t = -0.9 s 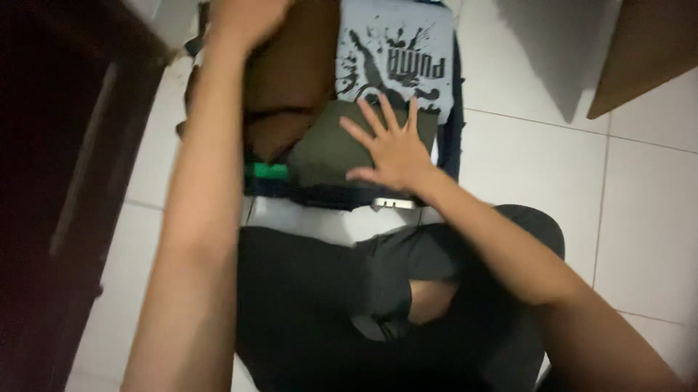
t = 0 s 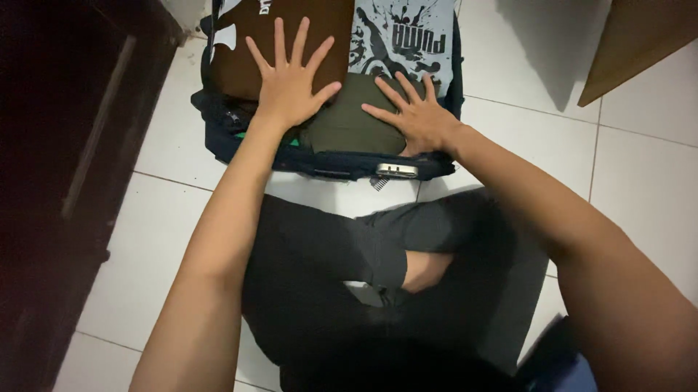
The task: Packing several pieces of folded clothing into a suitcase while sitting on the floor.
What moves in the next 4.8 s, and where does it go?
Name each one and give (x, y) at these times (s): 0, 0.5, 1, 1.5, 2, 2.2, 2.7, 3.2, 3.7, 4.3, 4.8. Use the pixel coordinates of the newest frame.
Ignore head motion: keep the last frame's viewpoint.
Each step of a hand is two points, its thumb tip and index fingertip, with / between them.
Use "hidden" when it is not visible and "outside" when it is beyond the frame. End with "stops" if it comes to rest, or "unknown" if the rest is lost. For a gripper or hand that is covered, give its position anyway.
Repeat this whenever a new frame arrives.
dark blue suitcase: (332, 76) (332, 76) (332, 76) (332, 76) (332, 76) (332, 76) (332, 76) (332, 76) (343, 82) (341, 67) (330, 95)
folded brown shirt with white print: (281, 38) (287, 47) (282, 32) (278, 32) (264, 44) (266, 44) (260, 40) (262, 55) (280, 30) (284, 30) hidden
left hand: (336, 83)/(328, 37) (292, 110)/(334, 59) (300, 10)/outside (288, 34)/outside (197, 67)/(190, 49) (199, 84)/(195, 48) (195, 97)/(197, 55) outside (327, 18)/outside (327, 19)/outside (141, 124)/(175, 76)
right hand: (399, 167)/(363, 108) (417, 162)/(373, 112) (382, 174)/(368, 114) (380, 177)/(360, 117) (365, 157)/(365, 106) (315, 136)/(335, 72) (282, 119)/(252, 61) (307, 141)/(289, 108) outside outside (488, 78)/(482, 66)

